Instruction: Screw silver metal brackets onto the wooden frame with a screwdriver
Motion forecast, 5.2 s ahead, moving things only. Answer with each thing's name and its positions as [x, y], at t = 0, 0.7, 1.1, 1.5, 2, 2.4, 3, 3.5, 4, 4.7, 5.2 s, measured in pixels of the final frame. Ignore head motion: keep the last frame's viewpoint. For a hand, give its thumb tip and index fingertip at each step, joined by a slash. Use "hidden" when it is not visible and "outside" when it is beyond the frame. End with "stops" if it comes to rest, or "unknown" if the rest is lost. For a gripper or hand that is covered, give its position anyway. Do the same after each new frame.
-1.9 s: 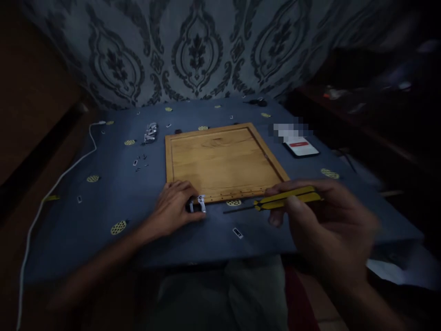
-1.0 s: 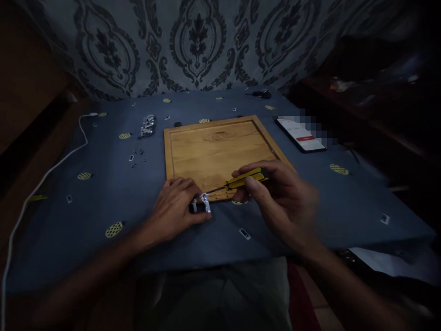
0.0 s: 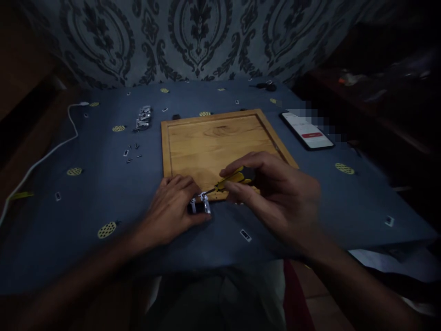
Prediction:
yellow and black screwdriver: [230, 180] [218, 176] [218, 176] [229, 175] [226, 175] [224, 175] [225, 180] [222, 179] [235, 181] [231, 181] [228, 179]
right hand: [218, 179]/[225, 176] [199, 180]/[221, 179] [203, 180]/[215, 172] [211, 176]/[218, 179] [208, 177]/[221, 180] [207, 180]/[218, 182] [211, 190]/[217, 186] [205, 184]/[217, 189] [222, 183]/[230, 188] [214, 185]/[227, 190] [209, 184]/[221, 179]

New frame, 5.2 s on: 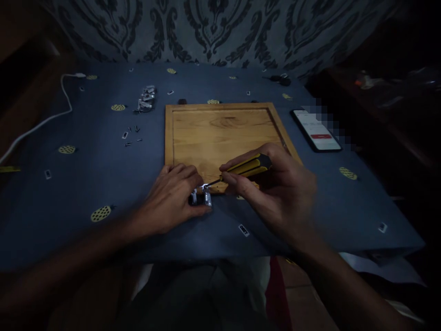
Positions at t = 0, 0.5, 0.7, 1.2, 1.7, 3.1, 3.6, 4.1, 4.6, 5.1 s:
yellow and black screwdriver: [238, 171] [238, 173] [260, 166] [243, 169] [243, 174] [223, 145] [214, 144] stops
small dark screw: [139, 141] [139, 141] [139, 141] [139, 141] [139, 141] [139, 141] [139, 141] [160, 156] [179, 169] [196, 180]
left hand: [207, 206]/[201, 192] [208, 205]/[202, 191] [208, 206]/[202, 191] [208, 206]/[203, 190] [209, 208]/[202, 188] [215, 215]/[203, 191] [217, 213]/[204, 191] [217, 213]/[203, 192] [210, 208]/[204, 189] [212, 207]/[203, 192]
right hand: [218, 174]/[231, 170] [216, 174]/[228, 182] [236, 163]/[238, 166] [229, 166]/[232, 173] [227, 169]/[232, 176] [228, 127]/[227, 147] [172, 143]/[170, 147] [147, 141]/[145, 144] [188, 161]/[201, 167] [203, 190]/[211, 194]

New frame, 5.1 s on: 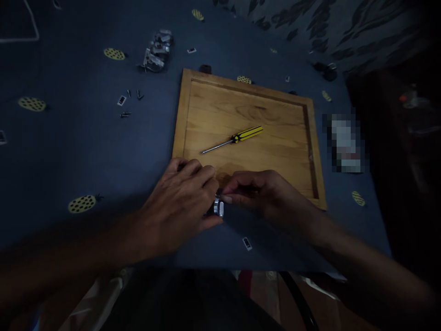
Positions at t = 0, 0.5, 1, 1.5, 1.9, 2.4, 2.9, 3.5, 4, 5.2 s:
right hand: [217, 198]/[222, 201] [220, 197]/[222, 201] [208, 198]/[226, 204] [222, 193]/[229, 201] [223, 198]/[219, 200] [221, 201]/[216, 201] [228, 199]/[218, 203] stops

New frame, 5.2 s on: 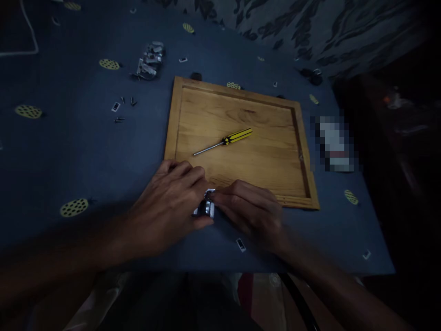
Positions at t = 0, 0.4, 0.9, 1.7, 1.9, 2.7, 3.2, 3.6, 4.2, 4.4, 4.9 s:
right hand: [217, 200]/[212, 204] [214, 202]/[210, 205] [212, 201]/[213, 208] [218, 201]/[212, 202] [216, 200]/[212, 201] [213, 199]/[211, 200] [216, 195]/[219, 198] [215, 197]/[214, 200] [214, 201]/[210, 206] [212, 199]/[209, 205] [213, 201]/[208, 201]

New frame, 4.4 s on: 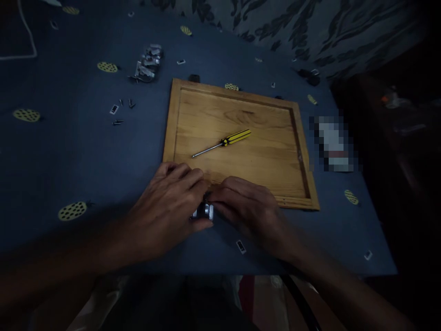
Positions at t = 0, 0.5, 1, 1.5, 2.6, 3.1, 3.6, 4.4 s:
yellow and black screwdriver: [224, 143] [224, 143] [224, 143] [224, 144] [290, 208] [285, 209] [272, 216] hidden
right hand: [211, 201]/[208, 207] [212, 203]/[207, 203] [242, 163]/[240, 157] [228, 130]/[239, 133] [286, 205]/[317, 183] [276, 206]/[312, 186] [282, 220]/[291, 167] [263, 228]/[292, 209]

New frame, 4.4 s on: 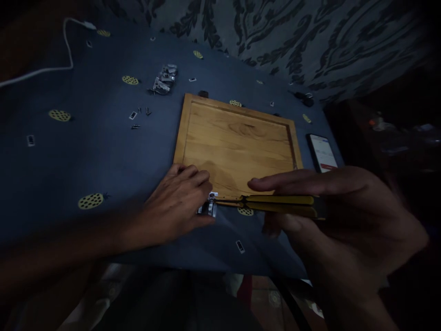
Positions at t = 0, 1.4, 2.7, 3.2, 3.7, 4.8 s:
yellow and black screwdriver: [267, 203] [259, 196] [259, 203] [260, 204] [263, 206] [296, 204]
right hand: [261, 209]/[282, 194] [274, 199]/[275, 161] [268, 210]/[283, 189] [253, 208]/[279, 192] [260, 212]/[282, 191] [273, 211]/[298, 199]

